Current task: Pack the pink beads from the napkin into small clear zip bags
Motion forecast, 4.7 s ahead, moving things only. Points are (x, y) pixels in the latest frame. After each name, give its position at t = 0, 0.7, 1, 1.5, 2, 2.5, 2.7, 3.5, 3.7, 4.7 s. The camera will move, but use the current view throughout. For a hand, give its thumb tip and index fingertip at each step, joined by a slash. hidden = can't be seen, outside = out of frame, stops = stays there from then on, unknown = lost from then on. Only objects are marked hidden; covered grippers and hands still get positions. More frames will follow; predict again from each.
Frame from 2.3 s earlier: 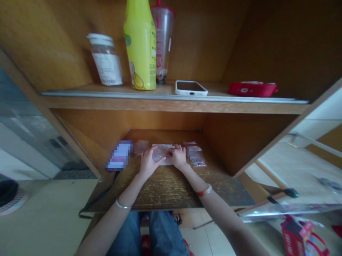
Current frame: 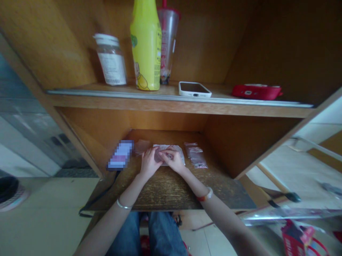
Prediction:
small clear zip bag: (159, 156) (160, 158) (160, 158) (159, 158) (160, 160) (159, 161) (160, 161) (161, 162) (159, 160) (197, 160)
left hand: (161, 158)/(159, 148) (154, 149)/(154, 151) (156, 149)/(154, 151) (156, 150)/(155, 151) (159, 151)/(158, 152) (160, 151)/(159, 152) (161, 153)/(160, 152) (161, 153)/(160, 153) (159, 151)/(158, 152) (194, 152)/(191, 153)
right hand: (160, 154)/(159, 155) (167, 152)/(164, 145) (166, 152)/(163, 145) (165, 152)/(164, 145) (164, 153)/(162, 148) (162, 152)/(162, 153) (162, 153)/(162, 153) (161, 153)/(161, 154) (162, 152)/(160, 155) (201, 165)/(199, 169)

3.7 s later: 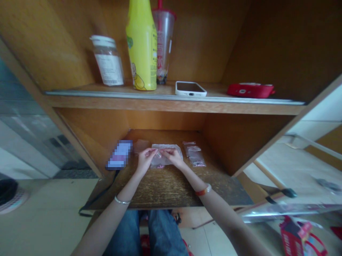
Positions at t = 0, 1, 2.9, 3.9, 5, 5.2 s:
small clear zip bag: (158, 159) (195, 158) (193, 162) stops
left hand: (158, 150)/(157, 151) (192, 151)/(190, 152) (169, 144)/(170, 139) (154, 139)/(162, 142) (161, 150)/(163, 147) (159, 149)/(161, 149)
right hand: (161, 151)/(158, 155) (199, 164)/(197, 167) (192, 156)/(190, 149) (159, 150)/(157, 148) (164, 147)/(162, 149) (164, 148)/(161, 149)

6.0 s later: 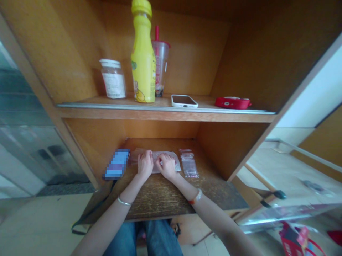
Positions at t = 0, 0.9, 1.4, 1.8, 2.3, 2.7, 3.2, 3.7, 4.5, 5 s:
left hand: (151, 153)/(153, 153) (156, 160)/(161, 146) (160, 161)/(162, 149) (165, 163)/(159, 152) (162, 161)/(155, 148) (160, 161)/(156, 152) (163, 163)/(159, 153) (161, 156)/(155, 149) (162, 159)/(157, 150) (163, 161)/(158, 152)
right hand: (159, 158)/(159, 160) (160, 158)/(159, 150) (161, 158)/(158, 153) (172, 153)/(169, 154) (166, 159)/(165, 157) (167, 159)/(167, 159) (166, 157)/(164, 156) (163, 162)/(162, 161) (166, 157)/(167, 156) (166, 159)/(165, 159)

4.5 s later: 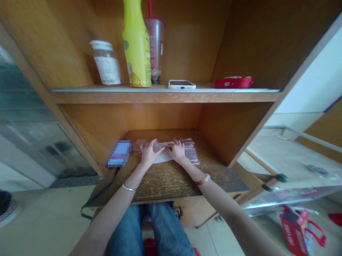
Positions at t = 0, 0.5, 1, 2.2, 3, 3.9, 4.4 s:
right hand: (167, 147)/(167, 146) (167, 148)/(166, 148) (166, 144)/(165, 143) (166, 142)/(165, 142) (169, 143)/(167, 144) (171, 152)/(172, 154) (164, 144)/(164, 146)

